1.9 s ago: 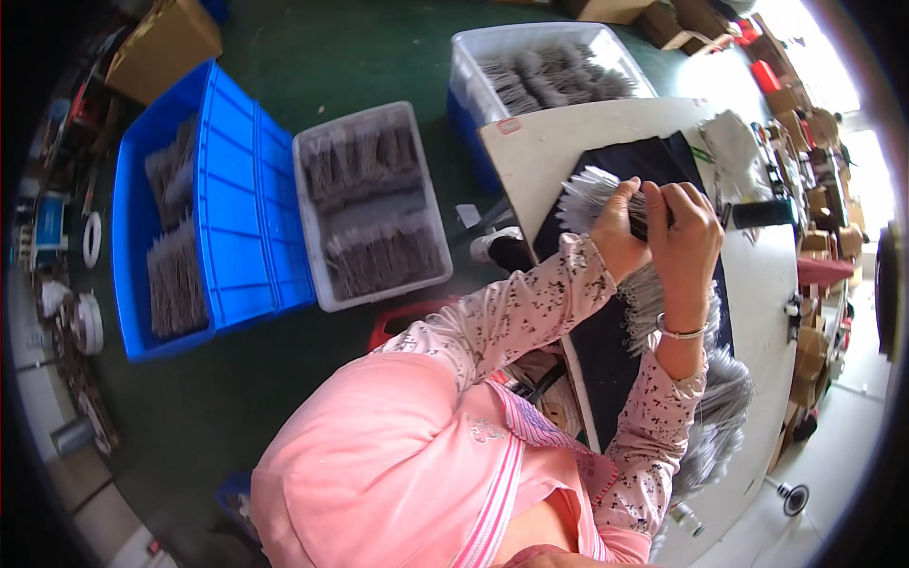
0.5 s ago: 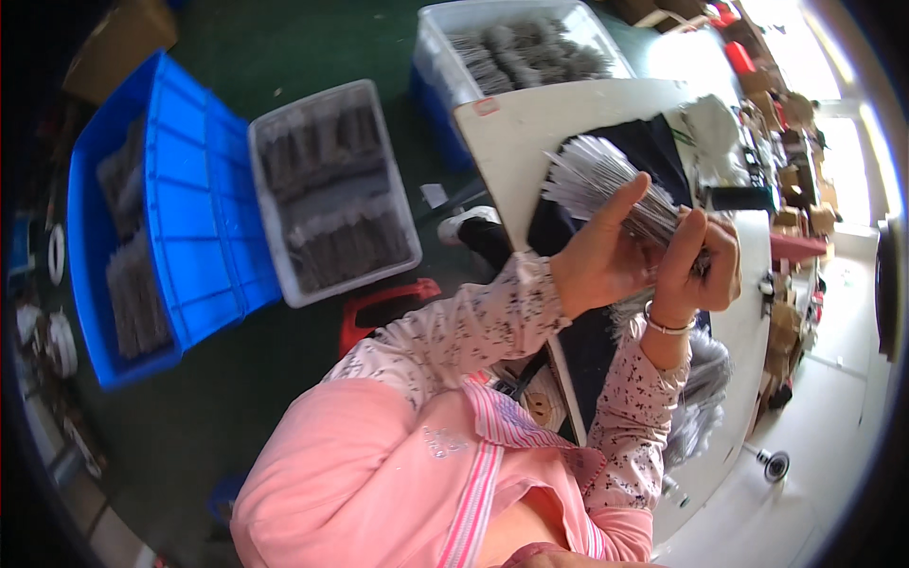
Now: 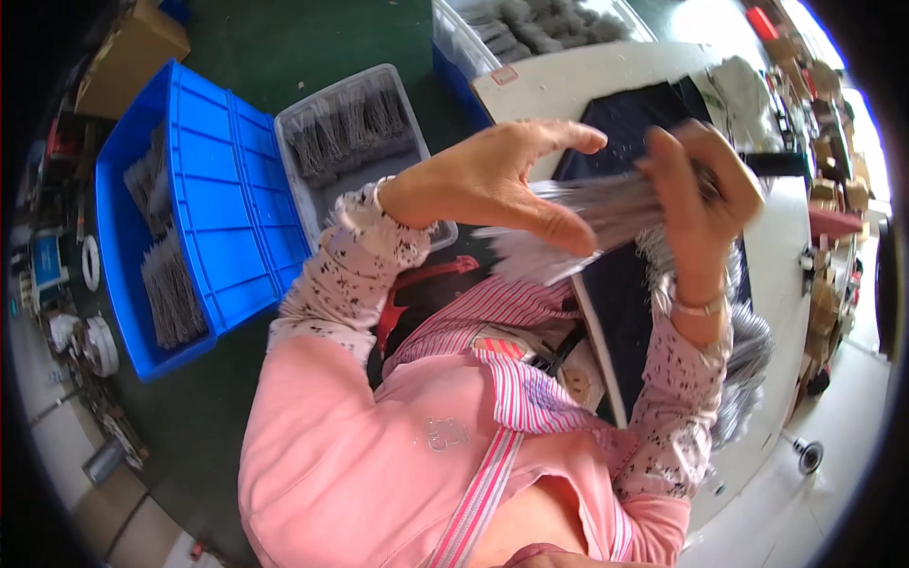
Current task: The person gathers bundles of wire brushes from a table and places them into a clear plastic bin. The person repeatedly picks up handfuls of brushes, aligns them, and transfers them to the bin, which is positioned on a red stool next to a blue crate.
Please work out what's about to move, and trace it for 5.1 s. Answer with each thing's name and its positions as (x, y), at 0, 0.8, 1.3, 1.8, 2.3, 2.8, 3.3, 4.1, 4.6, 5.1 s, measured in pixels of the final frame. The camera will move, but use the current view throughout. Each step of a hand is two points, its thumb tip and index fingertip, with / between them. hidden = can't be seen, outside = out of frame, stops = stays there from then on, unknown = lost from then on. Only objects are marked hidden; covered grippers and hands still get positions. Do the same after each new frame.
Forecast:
large bundle of wire brushes: (604, 216) (421, 129) (343, 170) (401, 215) (416, 215) (425, 221) (416, 215) hidden hidden hidden
left hand: (575, 239)/(602, 154) (462, 70)/(463, 58) (357, 154)/(353, 148) (413, 205)/(404, 209) (428, 212)/(416, 217) (437, 220)/(407, 212) (444, 222)/(421, 206) (369, 57)/(356, 49) (641, 134)/(626, 125) (666, 204)/(639, 177)
right hand: (661, 129)/(665, 144) (561, 5)/(544, 8) (497, 118)/(498, 75) (503, 116)/(499, 76) (514, 133)/(507, 90) (518, 140)/(508, 97) (508, 136)/(500, 95) (453, 122)/(465, 103) (677, 223)/(686, 211) (680, 250)/(700, 232)

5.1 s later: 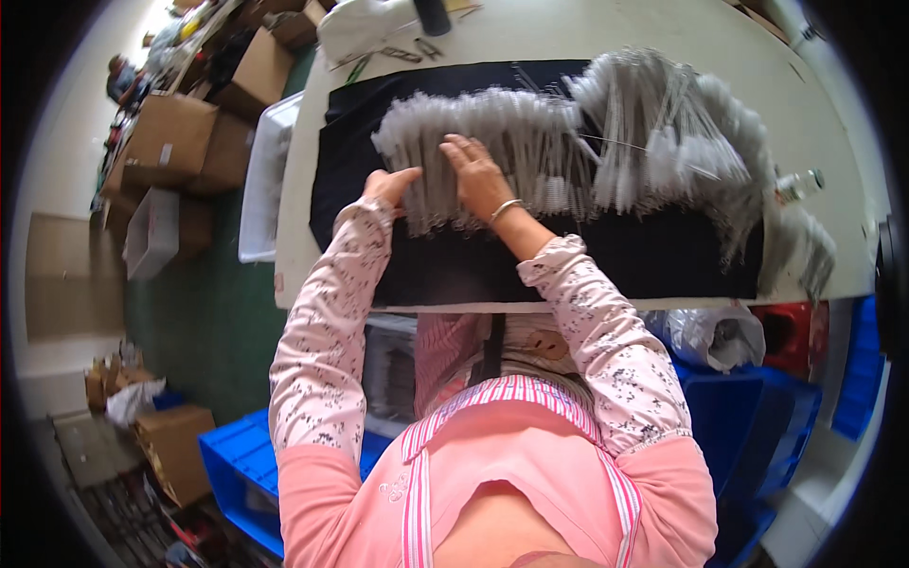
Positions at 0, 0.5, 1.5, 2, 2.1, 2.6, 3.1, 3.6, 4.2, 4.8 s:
small bundle of wire brushes: (778, 248) (778, 248) (778, 248) (784, 257) (779, 252) (804, 266) (803, 119) (334, 403) (398, 402) (402, 370)
left hand: (420, 170)/(400, 183) (439, 174)/(429, 170) (389, 186)/(375, 183) (375, 190)/(369, 187) (372, 192)/(369, 189) (220, 313)/(219, 307) (279, 346)/(258, 348) (391, 362)/(381, 360) (409, 389)/(410, 396) (425, 364)/(421, 370)
right hand: (462, 169)/(445, 144) (454, 172)/(437, 158) (757, 251)/(778, 264) (763, 259)/(765, 269) (762, 257)/(766, 266) (787, 217)/(792, 223) (785, 134)/(786, 130) (370, 380)/(388, 387) (147, 443)/(144, 454) (170, 356)/(161, 341)

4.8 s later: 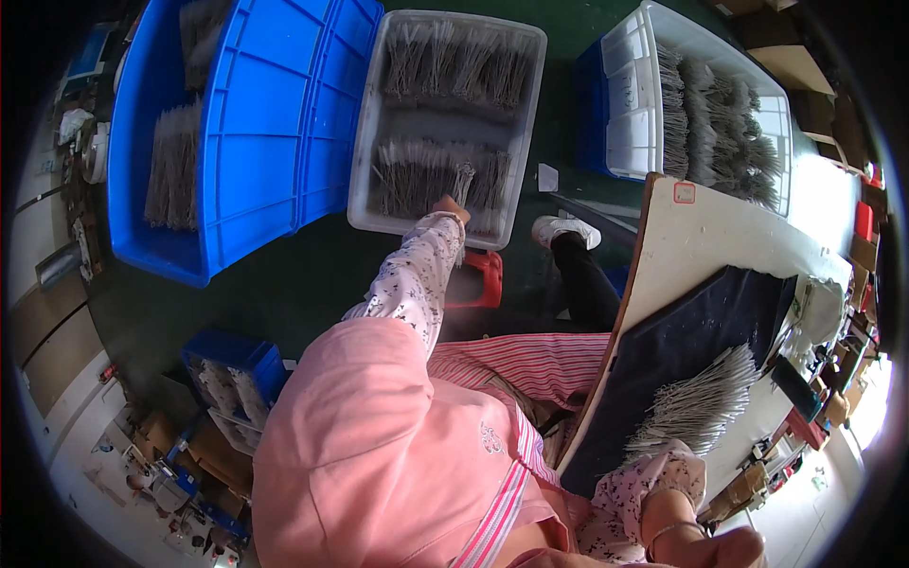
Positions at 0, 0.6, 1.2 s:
small bundle of wire brushes: (459, 197) (493, 183) (490, 189)
left hand: (460, 214)/(450, 204) (498, 201)/(482, 189) (503, 217)/(483, 188)
right hand: outside/(769, 567) (633, 210)/(670, 174) (634, 215)/(671, 178)

